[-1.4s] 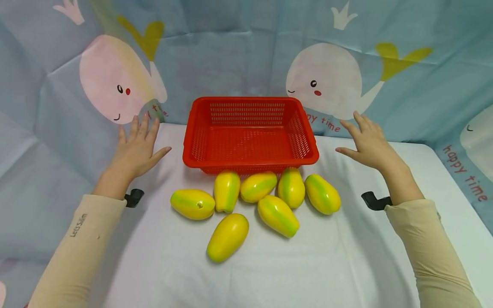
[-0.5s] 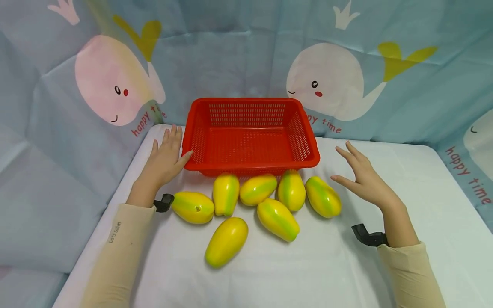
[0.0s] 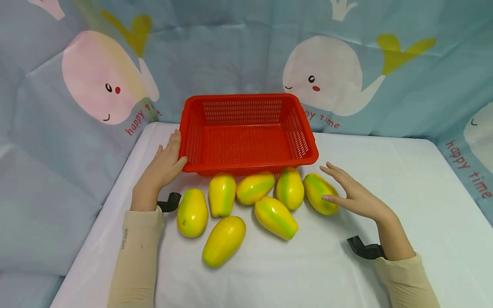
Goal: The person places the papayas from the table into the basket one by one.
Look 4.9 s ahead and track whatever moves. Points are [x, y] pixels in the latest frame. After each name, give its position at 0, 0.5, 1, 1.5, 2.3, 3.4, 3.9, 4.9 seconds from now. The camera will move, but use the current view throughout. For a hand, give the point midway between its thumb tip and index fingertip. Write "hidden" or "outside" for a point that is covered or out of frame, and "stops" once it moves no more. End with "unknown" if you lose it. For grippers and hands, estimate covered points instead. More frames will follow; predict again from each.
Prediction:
yellow-green papaya: [321, 194] [321, 194] [321, 193] [321, 190] [324, 188] [351, 159] [340, 146] [295, 136]
right hand: [320, 183] [316, 189] [314, 193] [317, 187] [319, 186] [349, 157] [338, 145] [293, 133]

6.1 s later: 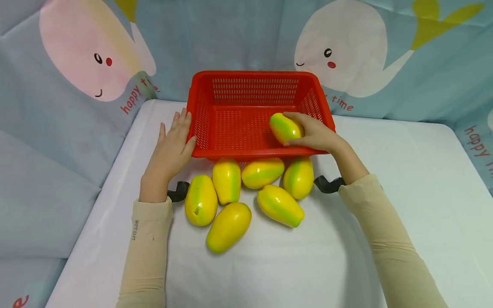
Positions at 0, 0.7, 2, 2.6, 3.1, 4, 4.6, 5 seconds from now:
yellow-green papaya: [286, 129] [278, 136] [291, 135] stops
yellow-green papaya: [280, 205] [280, 205] [280, 205] [280, 205] [280, 205] [272, 213] stops
right hand: [279, 128] [279, 129] [286, 121] [298, 166] [285, 200] [268, 218] stops

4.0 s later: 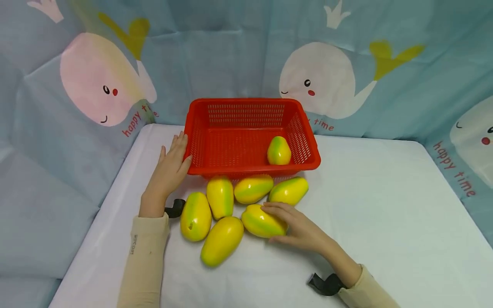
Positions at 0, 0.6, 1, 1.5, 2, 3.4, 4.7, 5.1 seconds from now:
yellow-green papaya: [264, 222] [263, 223] [264, 224] [271, 214] [274, 192] [257, 144] [253, 148] [251, 155]
right hand: [260, 227] [260, 227] [262, 226] [271, 217] [275, 196] [257, 141] [250, 146] [250, 150]

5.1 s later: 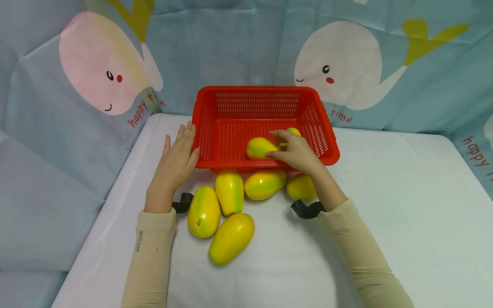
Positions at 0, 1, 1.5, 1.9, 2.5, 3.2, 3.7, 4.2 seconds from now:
right hand: [263, 143] [310, 160] [334, 167] [345, 164] [329, 175] [319, 181] [317, 183] [315, 187]

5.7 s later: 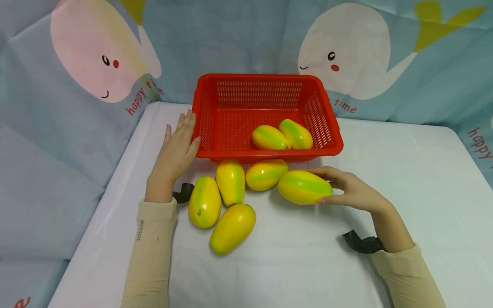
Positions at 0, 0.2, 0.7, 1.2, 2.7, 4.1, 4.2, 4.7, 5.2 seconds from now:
yellow-green papaya: [304, 187] [304, 185] [294, 162] [275, 142] [247, 130] [243, 140] stops
right hand: [309, 187] [310, 185] [303, 164] [283, 142] [249, 129] [253, 137] [256, 139] [274, 157] [289, 172]

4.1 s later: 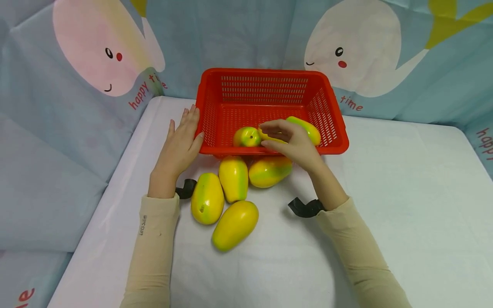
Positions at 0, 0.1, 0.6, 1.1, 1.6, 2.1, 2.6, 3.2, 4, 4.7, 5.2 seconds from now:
yellow-green papaya: [270, 171] [270, 171] [270, 171] [270, 171] [270, 171] [270, 171] [270, 171] [272, 174] [273, 187] [273, 186] [276, 184]
right hand: [257, 135] [261, 137] [279, 155] [293, 170] [293, 174] [291, 171] [286, 169] [286, 173] [277, 184] [276, 186] [281, 184]

